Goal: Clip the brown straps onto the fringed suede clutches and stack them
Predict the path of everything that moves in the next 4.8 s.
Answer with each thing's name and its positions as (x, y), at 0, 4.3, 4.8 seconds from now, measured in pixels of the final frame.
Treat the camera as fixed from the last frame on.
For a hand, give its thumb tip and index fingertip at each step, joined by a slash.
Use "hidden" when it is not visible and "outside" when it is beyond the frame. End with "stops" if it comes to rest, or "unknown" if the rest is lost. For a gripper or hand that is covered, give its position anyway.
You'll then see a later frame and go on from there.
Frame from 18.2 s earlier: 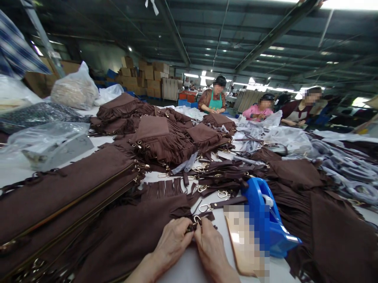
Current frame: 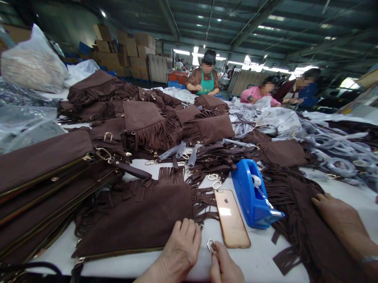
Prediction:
brown fringed suede clutch: (142, 220) outside outside
brown fringed suede clutch: hidden (170, 169) (184, 199)
left hand: (194, 237)/(198, 226) (165, 188)/(167, 181) unknown

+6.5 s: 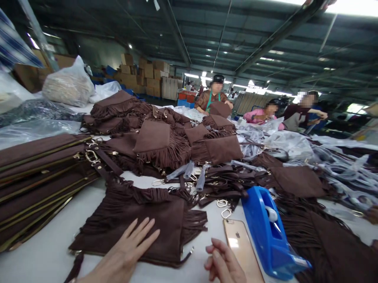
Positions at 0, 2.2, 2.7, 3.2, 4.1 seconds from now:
brown fringed suede clutch: (142, 226) (139, 226) (139, 226) (139, 226) (136, 221)
brown strap with metal clasp: hidden outside outside (199, 277) (177, 240)
left hand: (127, 255)/(163, 231) (186, 265)/(184, 274) (182, 280)/outside (181, 258)/(186, 250) (169, 241)/(170, 235)

